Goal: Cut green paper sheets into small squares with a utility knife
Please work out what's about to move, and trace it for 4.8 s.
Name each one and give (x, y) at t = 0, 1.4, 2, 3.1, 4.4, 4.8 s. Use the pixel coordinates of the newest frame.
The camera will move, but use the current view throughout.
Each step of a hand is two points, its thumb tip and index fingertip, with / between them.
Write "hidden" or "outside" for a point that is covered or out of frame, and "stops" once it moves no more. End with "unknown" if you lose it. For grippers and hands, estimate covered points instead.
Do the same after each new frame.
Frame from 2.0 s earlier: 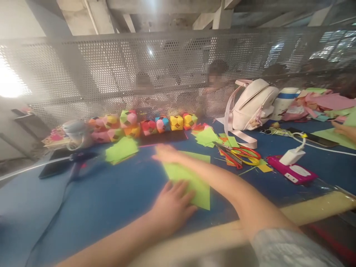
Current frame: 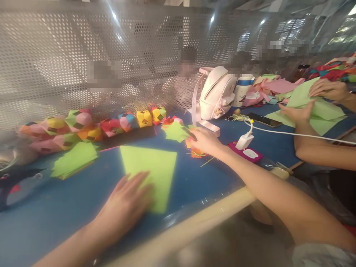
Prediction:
large green paper sheet: (151, 171) (151, 171) (153, 170) (149, 156) (144, 157) (145, 157)
left hand: (146, 199)/(155, 190) (149, 208)/(149, 186) (148, 220)/(153, 187) (124, 175)/(125, 177) (120, 169)/(118, 173) (121, 169)/(120, 167)
right hand: (191, 140)/(191, 139) (168, 162)/(165, 156) (168, 155)/(164, 147) (167, 155)/(172, 159) (165, 158)/(172, 159) (166, 159)/(171, 160)

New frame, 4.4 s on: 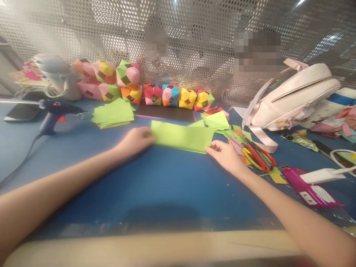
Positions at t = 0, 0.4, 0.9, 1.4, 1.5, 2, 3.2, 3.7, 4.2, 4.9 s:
left hand: (155, 140)/(150, 142) (155, 140)/(152, 137) (154, 140)/(152, 133) (153, 140)/(153, 134) (152, 140)/(153, 134) (154, 139)/(153, 135) (156, 141)/(169, 145) (166, 150)/(171, 150) (181, 164)/(178, 151) (164, 155)/(148, 154)
right hand: (205, 148)/(210, 152) (206, 150)/(209, 152) (206, 151)/(207, 142) (206, 151)/(207, 138) (207, 151)/(206, 137) (208, 150)/(208, 134) (207, 150)/(199, 148) (207, 152)/(188, 151) (205, 154)/(185, 150) (218, 157)/(210, 161)

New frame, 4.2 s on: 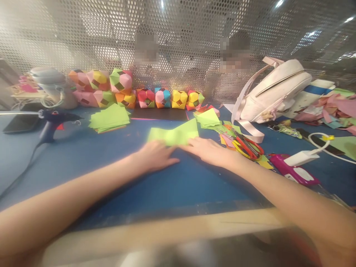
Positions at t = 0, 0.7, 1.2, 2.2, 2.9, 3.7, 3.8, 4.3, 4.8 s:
large green paper sheet: (175, 136) (176, 137) (176, 135) (180, 135) stops
red and black utility knife: (241, 148) (241, 148) (241, 148) (241, 148) (241, 148) (237, 128) (223, 125) (215, 138) (220, 147)
left hand: (177, 161)/(173, 149) (160, 153)/(145, 154) (180, 162)/(180, 152) (153, 135)/(149, 128) (158, 135)/(157, 125) (172, 141)/(170, 129) (172, 140)/(170, 128) (169, 136)/(169, 126) (170, 135)/(170, 133)
right hand: (199, 150)/(180, 148) (210, 151)/(204, 155) (176, 164)/(173, 147) (199, 159)/(193, 152) (237, 136)/(241, 140) (233, 131)/(231, 130) (225, 131)/(220, 129) (216, 140)/(209, 137) (223, 150)/(216, 150)

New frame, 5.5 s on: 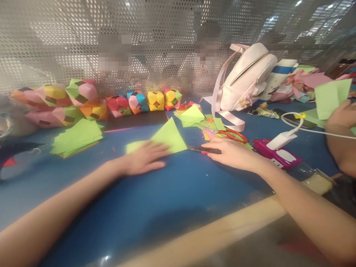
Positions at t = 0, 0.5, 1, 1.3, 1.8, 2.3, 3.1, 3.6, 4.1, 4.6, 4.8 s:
left hand: (164, 166)/(172, 154) (175, 151)/(178, 151) (177, 158)/(185, 151) (177, 158)/(184, 151) (177, 158)/(184, 150) (175, 153)/(182, 150) (174, 152)/(182, 150) (175, 152)/(182, 150) (176, 152)/(183, 150) (170, 147)/(175, 150) (164, 146)/(172, 142)
right hand: (209, 152)/(200, 150) (208, 153)/(203, 153) (209, 152)/(201, 151) (209, 154)/(202, 154) (210, 156)/(202, 154) (210, 151)/(202, 150) (209, 152)/(201, 152) (207, 155)/(199, 154) (202, 155)/(195, 154) (206, 157)/(196, 153) (206, 157)/(197, 153)

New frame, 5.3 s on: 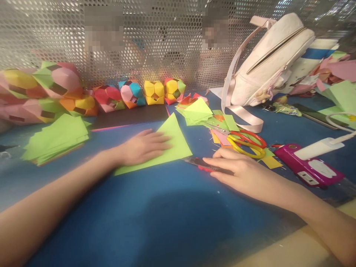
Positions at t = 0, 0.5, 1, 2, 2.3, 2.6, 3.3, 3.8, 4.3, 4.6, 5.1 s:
red and black utility knife: (209, 165) (207, 167) (204, 169) (193, 171) (190, 171) (187, 171) (178, 172) (172, 174) (166, 175) (163, 175) (159, 177)
right hand: (214, 169)/(199, 164) (210, 171)/(198, 165) (207, 173)/(195, 170) (197, 176)/(187, 172) (195, 177)/(186, 174) (192, 178)/(183, 174) (183, 180)/(177, 176) (176, 182)/(169, 178) (170, 182)/(163, 179) (168, 183)/(161, 179) (164, 185)/(156, 179)

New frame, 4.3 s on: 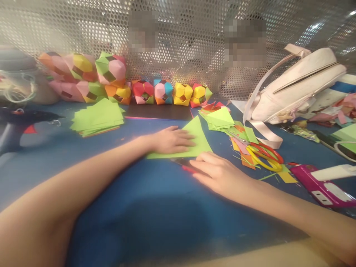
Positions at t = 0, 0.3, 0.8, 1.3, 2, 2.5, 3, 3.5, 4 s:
large green paper sheet: (185, 143) (185, 143) (185, 143) (186, 143) (185, 143) (186, 143) (184, 143) (184, 142) (203, 140)
red and black utility knife: (191, 165) (188, 165) (184, 166) (180, 166) (174, 165) (170, 169) (214, 138) (240, 141) hidden
right hand: (195, 172)/(187, 168) (193, 172)/(185, 169) (189, 173)/(181, 168) (183, 173)/(174, 166) (177, 172)/(170, 168) (176, 175)/(168, 170) (218, 145)/(207, 137) (241, 146)/(237, 146) (227, 139)/(220, 134)

